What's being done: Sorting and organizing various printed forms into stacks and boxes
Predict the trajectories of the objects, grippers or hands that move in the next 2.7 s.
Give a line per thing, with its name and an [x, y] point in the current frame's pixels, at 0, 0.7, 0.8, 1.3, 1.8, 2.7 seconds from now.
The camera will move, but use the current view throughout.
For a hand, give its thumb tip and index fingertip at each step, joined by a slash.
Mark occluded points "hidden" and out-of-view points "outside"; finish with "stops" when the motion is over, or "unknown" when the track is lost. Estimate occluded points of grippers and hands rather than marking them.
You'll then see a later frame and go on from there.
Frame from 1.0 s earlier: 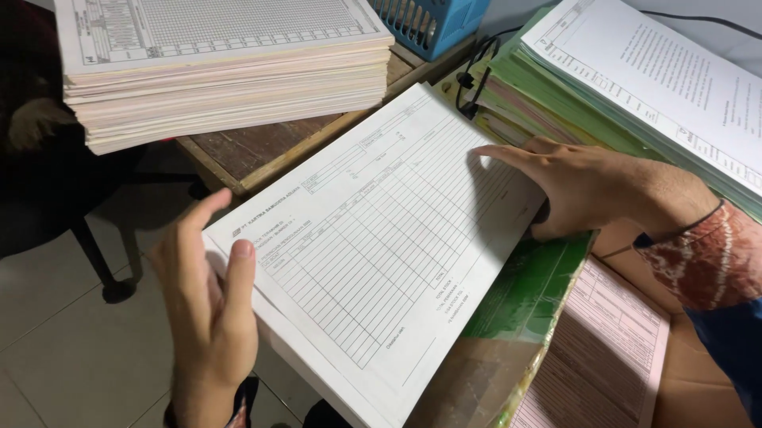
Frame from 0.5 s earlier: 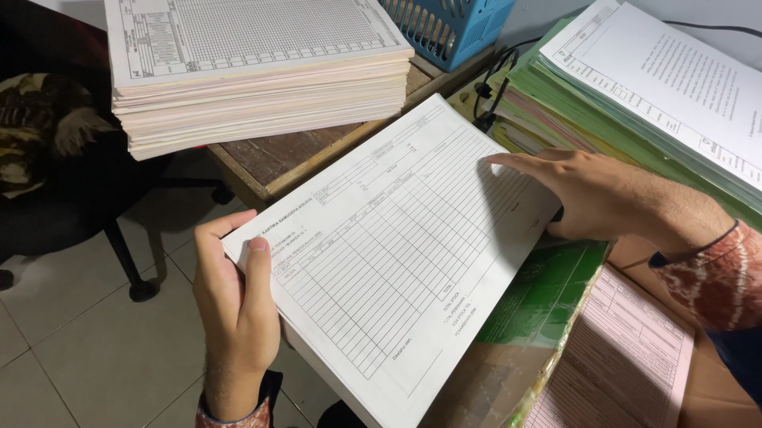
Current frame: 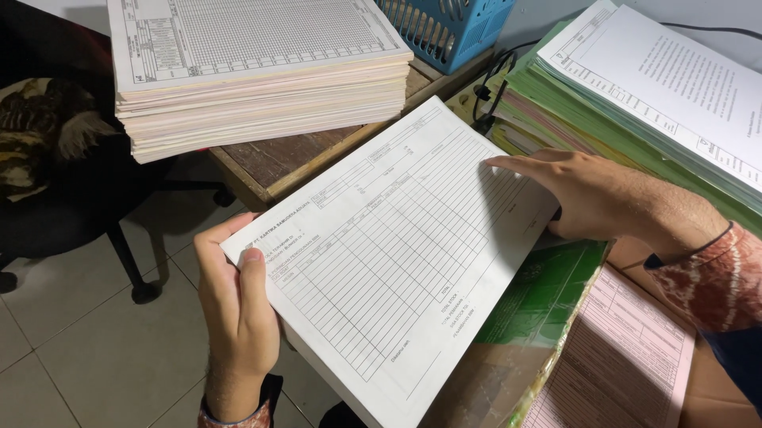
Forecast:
pink printed form: [619, 360] [619, 360] [619, 360] [619, 360] [619, 360] outside
left hand: [248, 252]/[250, 221] outside/[403, 351] outside/[405, 354] [453, 404]/[429, 362] outside outside
right hand: [573, 216]/[486, 162] [570, 213]/[486, 161] [567, 216]/[484, 165] [686, 284]/[594, 192] outside outside

